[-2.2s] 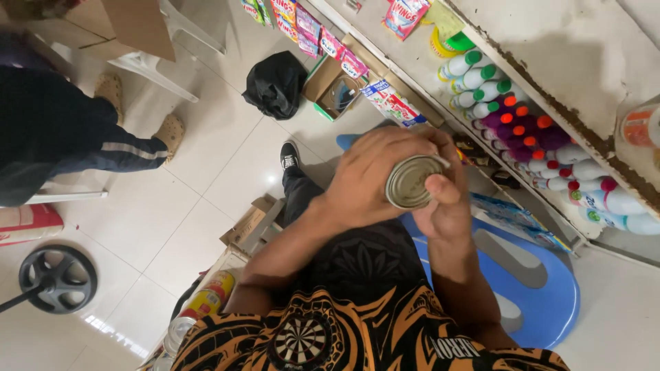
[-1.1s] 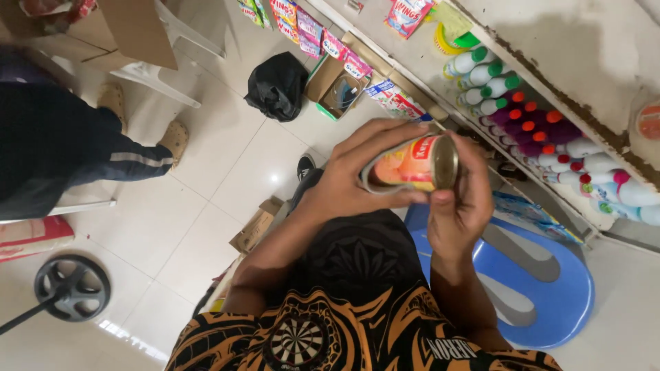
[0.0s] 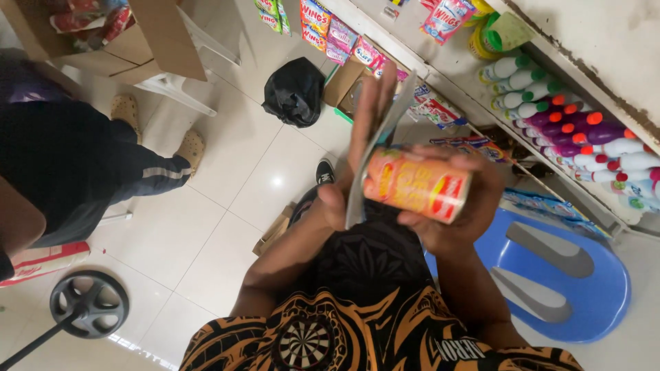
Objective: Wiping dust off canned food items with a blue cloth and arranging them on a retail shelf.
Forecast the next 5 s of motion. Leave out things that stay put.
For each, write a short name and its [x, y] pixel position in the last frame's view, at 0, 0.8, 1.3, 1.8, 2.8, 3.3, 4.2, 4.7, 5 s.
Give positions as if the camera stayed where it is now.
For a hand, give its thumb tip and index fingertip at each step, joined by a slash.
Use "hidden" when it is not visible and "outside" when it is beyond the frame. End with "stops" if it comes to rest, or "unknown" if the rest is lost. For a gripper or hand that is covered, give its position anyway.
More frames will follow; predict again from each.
orange Holiday beef loaf can: [417, 185] [423, 177] [415, 184] [402, 175] [432, 159] [455, 161] [454, 160] [438, 161] [444, 152]
blue and grey cloth: [373, 155] [374, 140] [374, 155] [357, 142] [394, 136] [407, 158] [429, 142] [416, 129] [410, 123]
left hand: [323, 192]/[376, 81] [320, 208]/[358, 72] [314, 201]/[366, 72] [342, 180]/[372, 68] [387, 183]/[396, 111] [399, 215]/[426, 145] [381, 211]/[429, 144] [381, 205]/[414, 134] [379, 214]/[412, 147]
right hand: [403, 221]/[458, 160] [402, 211]/[464, 147] [399, 225]/[460, 158] [387, 209]/[463, 148] [403, 171]/[444, 131] [427, 178]/[461, 132] [427, 178]/[468, 127] [403, 174]/[444, 125] [404, 156]/[451, 119]

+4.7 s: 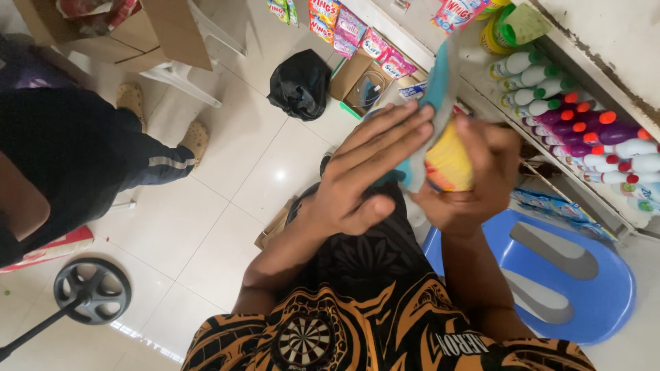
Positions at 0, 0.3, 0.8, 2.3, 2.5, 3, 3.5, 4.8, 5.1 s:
orange Holiday beef loaf can: [449, 158] [456, 149] [433, 156] [457, 155] [461, 156] [471, 159] [478, 163] [449, 142] [456, 133]
blue and grey cloth: [429, 124] [423, 118] [389, 133] [416, 123] [417, 122] [424, 119] [435, 124] [401, 98] [408, 99]
left hand: [391, 201]/[427, 129] [388, 210]/[424, 142] [379, 188]/[405, 130] [401, 185]/[404, 160] [400, 196]/[409, 163] [410, 185]/[421, 159] [418, 204]/[430, 169] [402, 162]/[412, 115] [403, 151]/[412, 106]
right hand: [412, 170]/[457, 121] [414, 152]/[465, 114] [401, 176]/[431, 125] [426, 172]/[475, 130] [431, 174]/[480, 132] [446, 181]/[500, 134] [478, 174]/[498, 130] [450, 166]/[467, 123] [443, 161]/[489, 128]

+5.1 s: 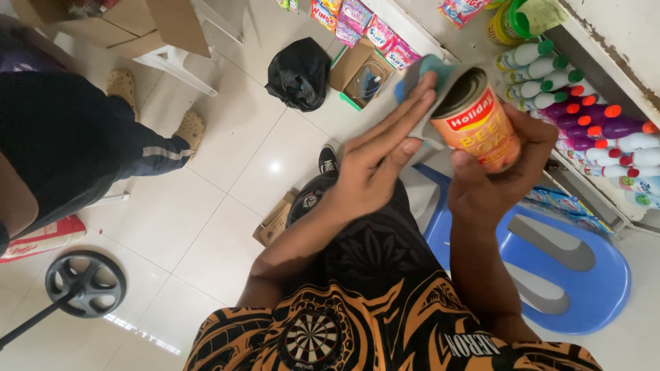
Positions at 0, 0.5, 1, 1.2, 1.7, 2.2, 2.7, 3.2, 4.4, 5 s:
orange Holiday beef loaf can: [476, 124] [491, 114] [486, 153] [506, 145] [488, 132] [461, 130] [480, 125] [468, 138] [440, 142] [449, 134]
blue and grey cloth: [429, 88] [454, 89] [456, 93] [462, 103] [429, 151] [409, 151] [435, 139] [433, 128] [403, 143] [406, 135]
left hand: [422, 142]/[433, 95] [445, 154]/[459, 108] [441, 161]/[462, 119] [449, 171]/[470, 128] [419, 149]/[436, 109] [412, 137]/[430, 98] [442, 158]/[446, 98] [445, 170]/[451, 102] [434, 182]/[412, 106] [442, 177]/[427, 97]
right hand: [462, 152]/[511, 119] [467, 142]/[529, 111] [468, 178]/[514, 127] [486, 173]/[535, 121] [464, 160]/[541, 134] [424, 160]/[503, 117] [467, 154]/[520, 112] [450, 175]/[492, 119] [422, 181]/[457, 125] [429, 172]/[466, 115]

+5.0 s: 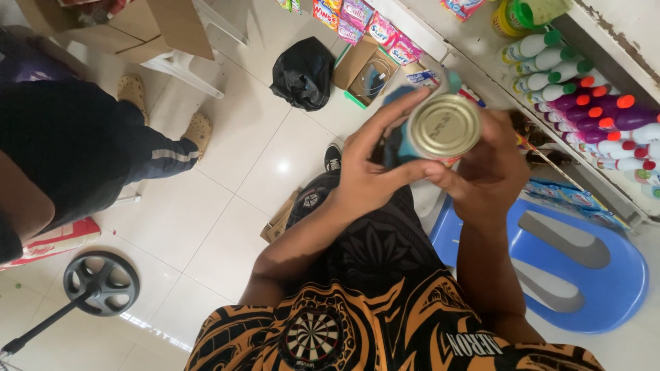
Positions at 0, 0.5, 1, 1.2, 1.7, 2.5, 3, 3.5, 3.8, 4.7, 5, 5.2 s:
orange Holiday beef loaf can: [445, 130] [437, 133] [432, 131] [431, 162] [479, 126] [456, 118] [522, 96] outside outside outside outside outside
blue and grey cloth: [402, 132] [398, 133] [394, 136] [392, 154] [417, 128] [409, 167] [459, 131] [514, 129] [542, 131] [534, 121] stops
left hand: [440, 174]/[422, 93] [434, 171]/[418, 97] [435, 166]/[413, 86] [427, 194]/[426, 108] [447, 170]/[436, 100] [419, 131]/[431, 90] [453, 141]/[466, 107] [511, 125]/[522, 108] [537, 126]/[538, 121] [539, 102]/[541, 109] [534, 101]/[531, 119] [529, 98]/[531, 108]
right hand: [426, 168]/[463, 109] [422, 168]/[451, 113] [426, 163]/[460, 115] [439, 202]/[434, 147] [462, 160]/[512, 118] [428, 145]/[478, 100] [531, 114]/[555, 82] outside outside outside outside outside

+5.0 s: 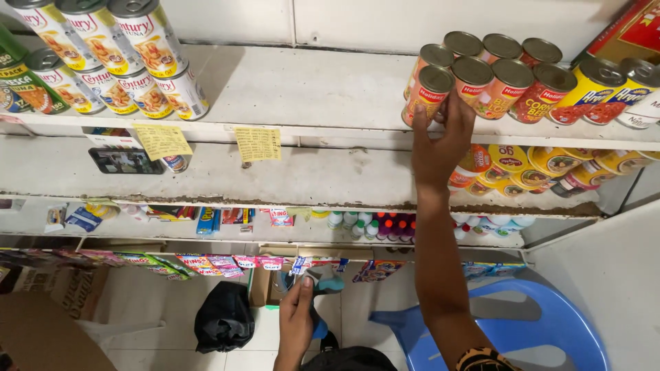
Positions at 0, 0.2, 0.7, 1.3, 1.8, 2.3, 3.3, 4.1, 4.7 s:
orange Holiday beef loaf can: [427, 96] [431, 96] [432, 93] [433, 88] [430, 84] stops
blue and grey cloth: [320, 291] [319, 290] [325, 285] [330, 288] [334, 288] [334, 290] [329, 292] stops
left hand: [307, 282]/[323, 286] [303, 283]/[319, 280] [312, 278]/[328, 281] [316, 279]/[335, 282] [323, 278]/[343, 281] [324, 279]/[340, 279] [319, 279]/[331, 289] stops
right hand: [420, 107]/[451, 83] [423, 107]/[454, 86] [425, 106]/[457, 84] [415, 106]/[450, 94] [416, 104]/[449, 87] [401, 68]/[431, 45] [419, 63]/[432, 46] [424, 59]/[429, 49] [399, 71]/[448, 35]

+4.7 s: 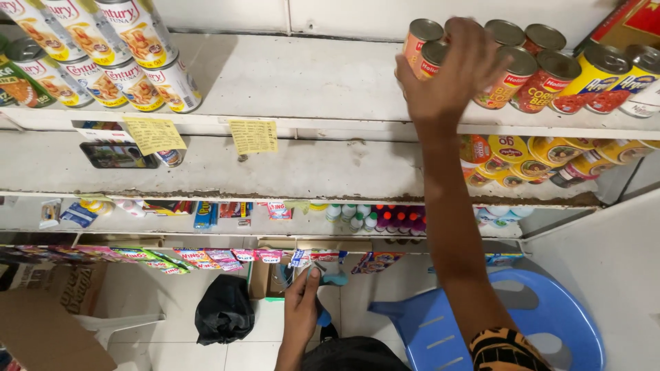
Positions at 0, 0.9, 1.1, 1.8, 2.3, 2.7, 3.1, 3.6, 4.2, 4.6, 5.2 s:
left hand: [315, 272]/[328, 284] [321, 272]/[335, 277] [321, 272]/[335, 277] [322, 275]/[335, 285] [321, 277]/[333, 285] [314, 276]/[330, 282] [326, 270]/[341, 274] [323, 268]/[341, 270] [323, 270]/[337, 273] stops
right hand: [396, 58]/[447, 20] [409, 92]/[437, 86] [404, 89]/[434, 87] [412, 90]/[433, 87] [410, 88]/[435, 87] [468, 50]/[472, 55] [415, 39]/[420, 22] [420, 33]/[429, 29] [419, 33]/[432, 35] [431, 29]/[454, 22] [405, 93]/[434, 97]

